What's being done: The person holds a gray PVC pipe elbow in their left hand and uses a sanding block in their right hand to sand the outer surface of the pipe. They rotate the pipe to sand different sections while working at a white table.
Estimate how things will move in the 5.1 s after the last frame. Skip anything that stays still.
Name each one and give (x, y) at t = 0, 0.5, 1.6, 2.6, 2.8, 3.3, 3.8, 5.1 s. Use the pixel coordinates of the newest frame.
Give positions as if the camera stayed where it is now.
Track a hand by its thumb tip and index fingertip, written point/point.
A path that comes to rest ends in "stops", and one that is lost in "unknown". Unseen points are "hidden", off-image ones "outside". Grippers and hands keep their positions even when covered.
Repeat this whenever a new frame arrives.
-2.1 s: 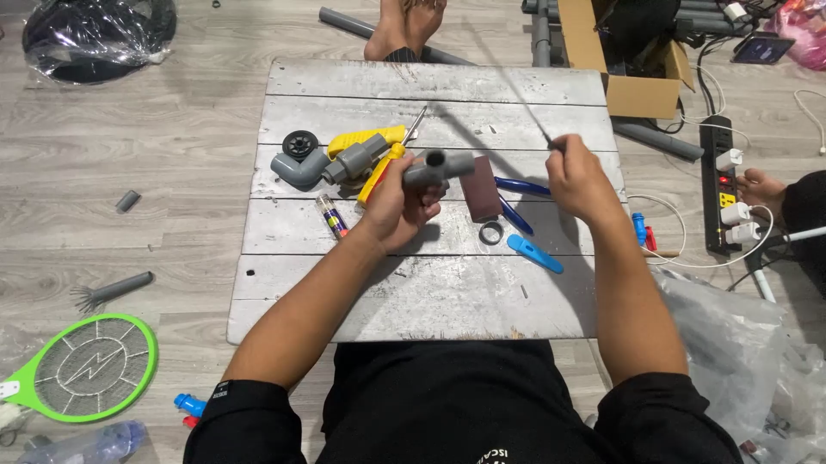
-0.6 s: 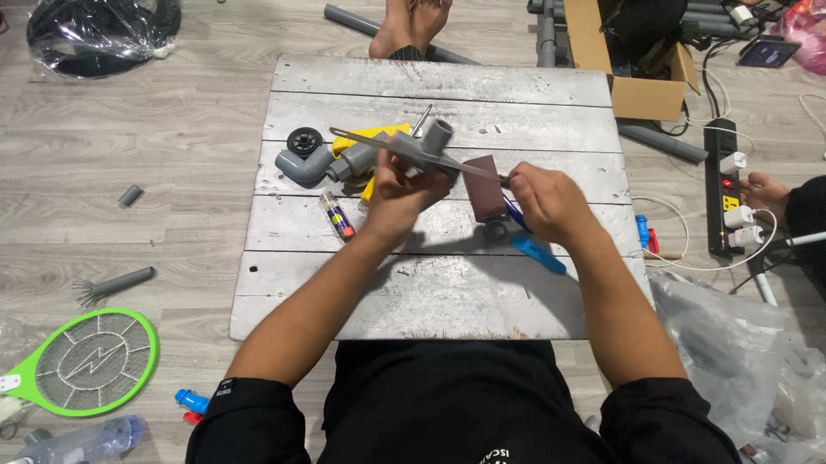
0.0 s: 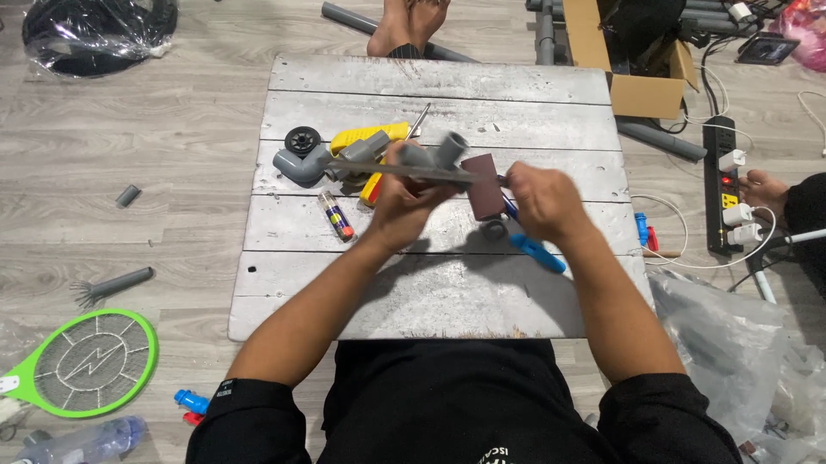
gray PVC tee fitting: (435, 159) (433, 159) (433, 176) (470, 192) (466, 185) (406, 174) (413, 178) (418, 185)
long metal saw blade with black handle: (426, 173) (426, 176) (408, 180) (550, 81) (542, 82) (461, 115) (391, 143) (370, 142)
left hand: (460, 190)/(428, 143) (452, 194)/(429, 158) (383, 152)/(451, 172) (427, 191)/(480, 191) (455, 188)/(452, 157) (403, 160)/(401, 150) (393, 168)/(402, 156) (402, 179)/(406, 151)
right hand: (515, 175)/(513, 190) (523, 170)/(522, 193) (492, 188)/(490, 206) (505, 185)/(498, 169) (499, 175)/(493, 165) (462, 210)/(460, 208) (458, 214)/(463, 218) (455, 221)/(459, 212)

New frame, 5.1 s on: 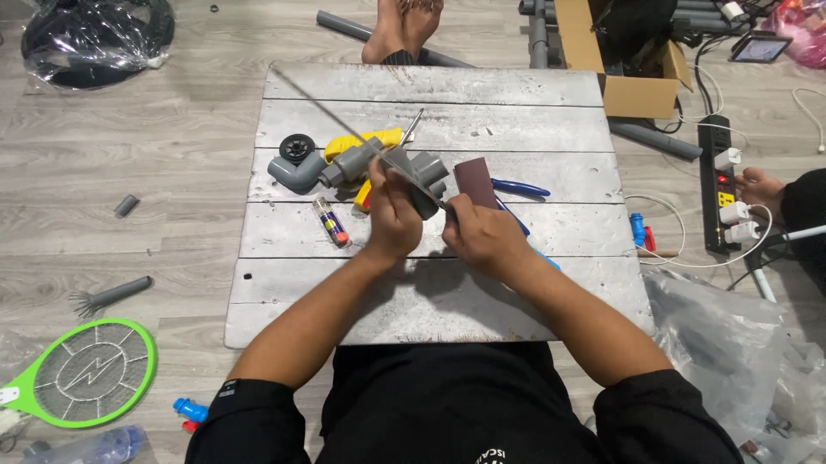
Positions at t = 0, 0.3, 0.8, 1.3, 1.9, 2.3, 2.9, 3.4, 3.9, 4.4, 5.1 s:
gray PVC tee fitting: (412, 183) (405, 178) (399, 163) (379, 161) (367, 153) (380, 155) (360, 147) (412, 172) (425, 182) (412, 175) (401, 174)
long metal saw blade with black handle: (364, 140) (366, 143) (372, 145) (368, 154) (370, 157) (377, 153) (372, 158) (377, 156) (378, 196) (394, 196) (399, 195)
left hand: (396, 177)/(400, 149) (388, 173)/(378, 146) (389, 162)/(379, 144) (367, 168)/(363, 144) (350, 160)/(336, 138) (367, 157)/(356, 137) (326, 150)/(345, 127) (385, 156)/(407, 157) (408, 153)/(434, 140) (397, 147)/(416, 135) (387, 148)/(410, 133)
right hand: (450, 218)/(454, 209) (448, 222)/(450, 213) (456, 217)/(458, 209) (453, 221)/(454, 213) (458, 218)/(458, 212) (457, 217)/(456, 209) (460, 218)/(460, 210) (461, 214)/(466, 204) (455, 214)/(472, 196) (469, 209)/(494, 198) (475, 204)/(503, 196)

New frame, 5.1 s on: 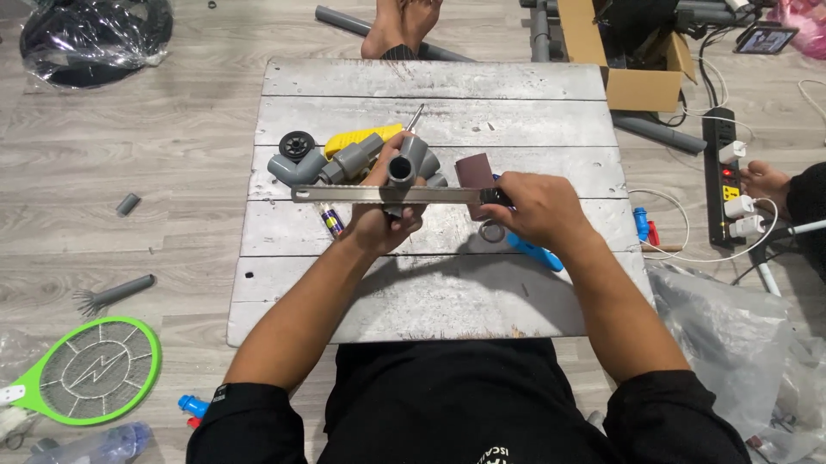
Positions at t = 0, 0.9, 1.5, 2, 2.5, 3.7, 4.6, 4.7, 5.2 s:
gray PVC tee fitting: (401, 174) (413, 168) (421, 155) (416, 158) (409, 155) (420, 166) (395, 149) (393, 151) (427, 172)
long metal saw blade with black handle: (400, 195) (391, 172) (389, 134) (384, 131) (385, 133) (385, 136) (384, 147) (382, 150) (375, 157)
left hand: (388, 148)/(410, 132) (382, 145)/(394, 122) (411, 159)/(396, 138) (407, 162)/(390, 146) (395, 157)/(381, 143) (406, 163)/(395, 144) (375, 146)/(383, 131) (372, 149)/(380, 135) (407, 155)/(423, 146)
right hand: (477, 203)/(504, 194) (470, 204)/(488, 201) (471, 190)/(475, 198) (465, 191)/(473, 198) (465, 194)/(469, 203) (467, 190)/(468, 212) (469, 193)/(474, 208) (466, 195)/(471, 210) (465, 199)/(470, 210)

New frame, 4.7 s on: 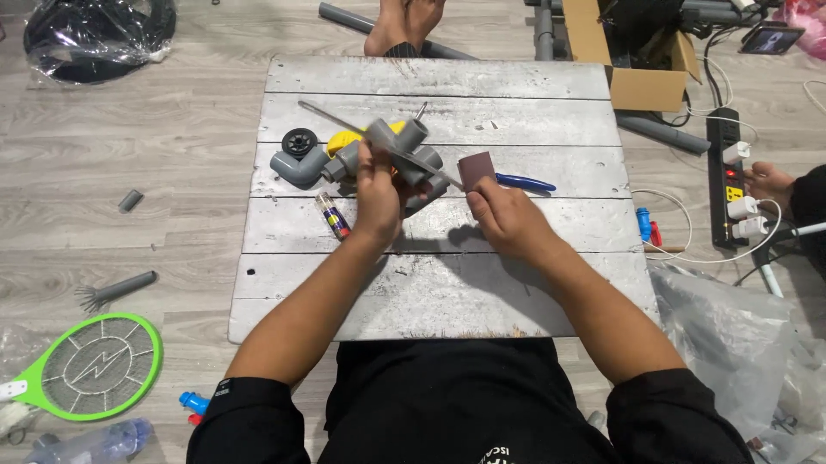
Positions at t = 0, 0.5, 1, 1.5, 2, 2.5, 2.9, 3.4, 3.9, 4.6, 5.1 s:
gray PVC tee fitting: (398, 148) (431, 170) (432, 175) (434, 175) (438, 175) (420, 165) (424, 168) (433, 175) (435, 173) (410, 163) (431, 173)
long metal saw blade with black handle: (386, 147) (379, 154) (377, 162) (380, 164) (385, 162) (383, 156) (382, 161) (377, 162) (382, 163) stops
left hand: (376, 146)/(384, 133) (411, 153)/(427, 144) (413, 153)/(439, 162) (415, 155)/(431, 145) (420, 151)/(433, 143) (399, 140)/(419, 131) (401, 149)/(418, 137) (413, 154)/(429, 145) (417, 152)/(431, 142) (390, 131)/(421, 131) (412, 152)/(426, 138)

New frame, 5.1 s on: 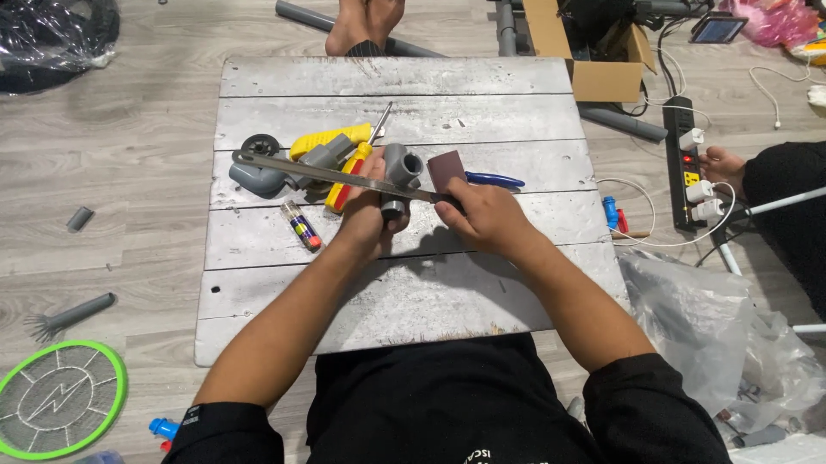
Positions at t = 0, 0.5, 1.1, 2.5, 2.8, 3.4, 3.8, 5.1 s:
gray PVC tee fitting: (398, 179) (400, 179) (377, 168) (397, 177) (395, 180) (393, 174) (400, 177) (407, 184)
left hand: (377, 159)/(390, 144) (380, 161)/(396, 147) (354, 144)/(375, 128) (378, 154)/(394, 142) (377, 156)/(395, 141) (370, 151)/(376, 136) (378, 156)/(386, 141) (388, 160)/(407, 145)

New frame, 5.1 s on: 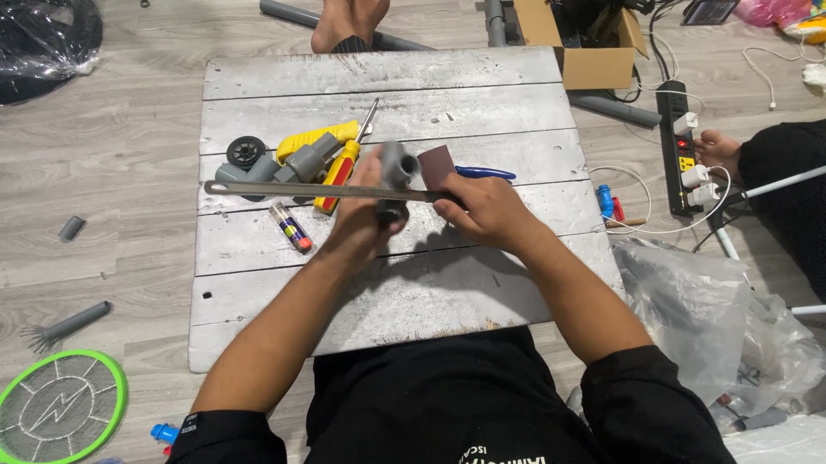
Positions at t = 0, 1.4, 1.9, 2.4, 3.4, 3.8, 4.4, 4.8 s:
gray PVC tee fitting: (394, 179) (391, 180) (373, 169) (384, 176) (367, 161) (389, 181) (363, 159) (398, 187)
long metal saw blade with black handle: (329, 191) (355, 104) (347, 119) (354, 103) (347, 119) (349, 112) (337, 123) (358, 95)
left hand: (373, 156)/(393, 139) (364, 165)/(385, 147) (335, 160)/(382, 139) (366, 161)/(390, 161) (324, 145)/(378, 151) (357, 161)/(372, 159) (323, 153)/(354, 130) (375, 166)/(370, 151)
right hand: (436, 197)/(445, 198) (425, 197)/(426, 211) (419, 205)/(424, 215) (420, 199)/(427, 213) (417, 207)/(428, 221) (422, 198)/(432, 217) (413, 204)/(422, 217) (419, 197)/(428, 213)

